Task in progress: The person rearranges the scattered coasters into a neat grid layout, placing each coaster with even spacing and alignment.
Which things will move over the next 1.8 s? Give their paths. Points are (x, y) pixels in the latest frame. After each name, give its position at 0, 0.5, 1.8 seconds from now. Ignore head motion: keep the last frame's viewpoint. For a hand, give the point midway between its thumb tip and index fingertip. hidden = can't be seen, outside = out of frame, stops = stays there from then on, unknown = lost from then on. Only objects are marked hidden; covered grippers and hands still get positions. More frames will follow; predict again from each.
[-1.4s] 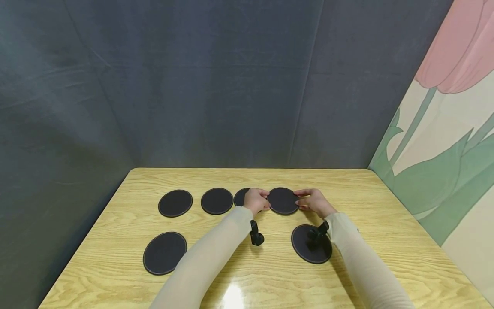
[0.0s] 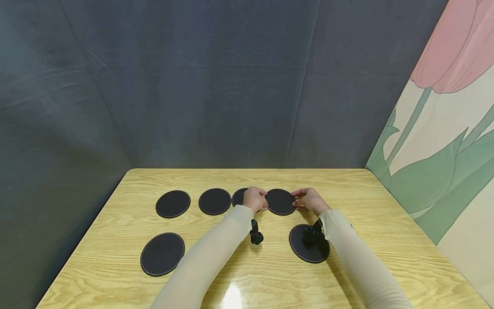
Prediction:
left hand: (273, 199) (273, 199) (254, 186)
right hand: (297, 200) (297, 200) (281, 184)

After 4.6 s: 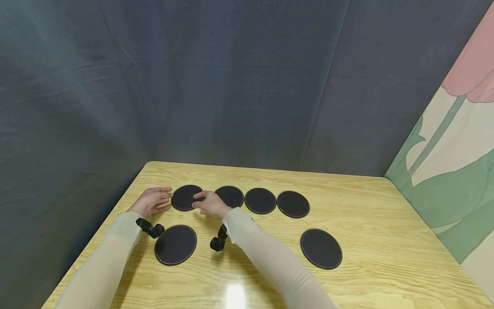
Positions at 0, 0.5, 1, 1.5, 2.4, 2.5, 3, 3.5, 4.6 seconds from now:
round black coaster: (187, 197) (187, 197) (187, 198) (186, 199) (192, 195) (193, 195) (198, 193) (203, 193) (217, 202)
left hand: (177, 192) (180, 194) (181, 193) (180, 194) (184, 191) (185, 190) (189, 190) (193, 190) (207, 199)
right hand: (198, 201) (198, 200) (199, 199) (202, 199) (212, 195) (213, 194) (216, 192) (223, 192) (239, 201)

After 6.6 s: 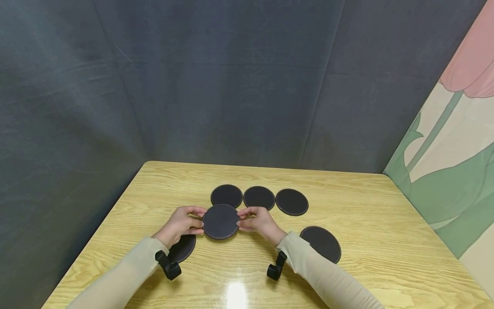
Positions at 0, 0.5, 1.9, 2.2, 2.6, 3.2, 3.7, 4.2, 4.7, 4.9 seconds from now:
left hand: (211, 218) (211, 221) (211, 223) (211, 223) (210, 224) (211, 224) (211, 223) (214, 213) (233, 204) (245, 203)
right hand: (243, 220) (243, 222) (242, 225) (242, 226) (241, 226) (241, 226) (241, 226) (248, 218) (262, 205) (270, 201)

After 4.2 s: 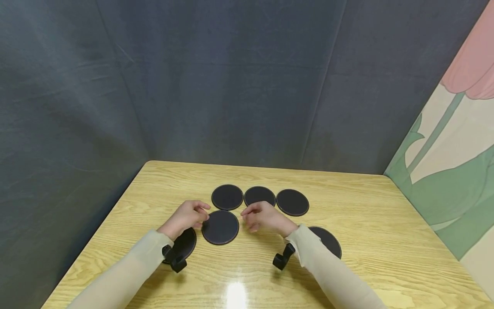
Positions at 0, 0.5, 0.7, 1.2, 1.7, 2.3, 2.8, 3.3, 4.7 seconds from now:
left hand: (215, 213) (234, 204) (245, 203) (274, 206) (297, 219) (307, 235) (309, 240) (312, 242) (309, 239)
right hand: (249, 218) (263, 205) (271, 202) (295, 205) (315, 216) (338, 227) (341, 234) (339, 238) (335, 235)

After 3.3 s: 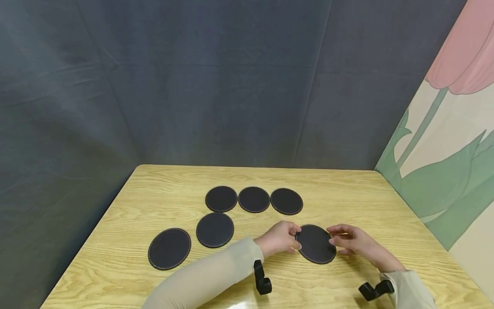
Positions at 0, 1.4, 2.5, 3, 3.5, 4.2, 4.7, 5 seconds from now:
round black coaster: (316, 244) (313, 243) (293, 232) (282, 230) (274, 229) (264, 228) (259, 227) (258, 228)
left hand: (308, 240) (305, 237) (283, 226) (273, 224) (264, 223) (255, 221) (250, 221) (248, 222)
right hand: (334, 235) (330, 231) (312, 223) (302, 223) (294, 221) (286, 219) (280, 220) (278, 222)

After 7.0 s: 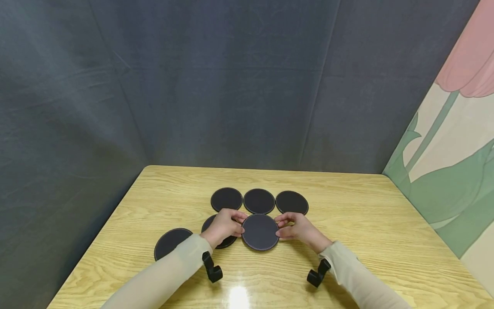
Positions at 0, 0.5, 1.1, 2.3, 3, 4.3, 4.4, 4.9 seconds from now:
right hand: (281, 228) (280, 229) (279, 228) (280, 229) (279, 229) (279, 224) (278, 223) (270, 216)

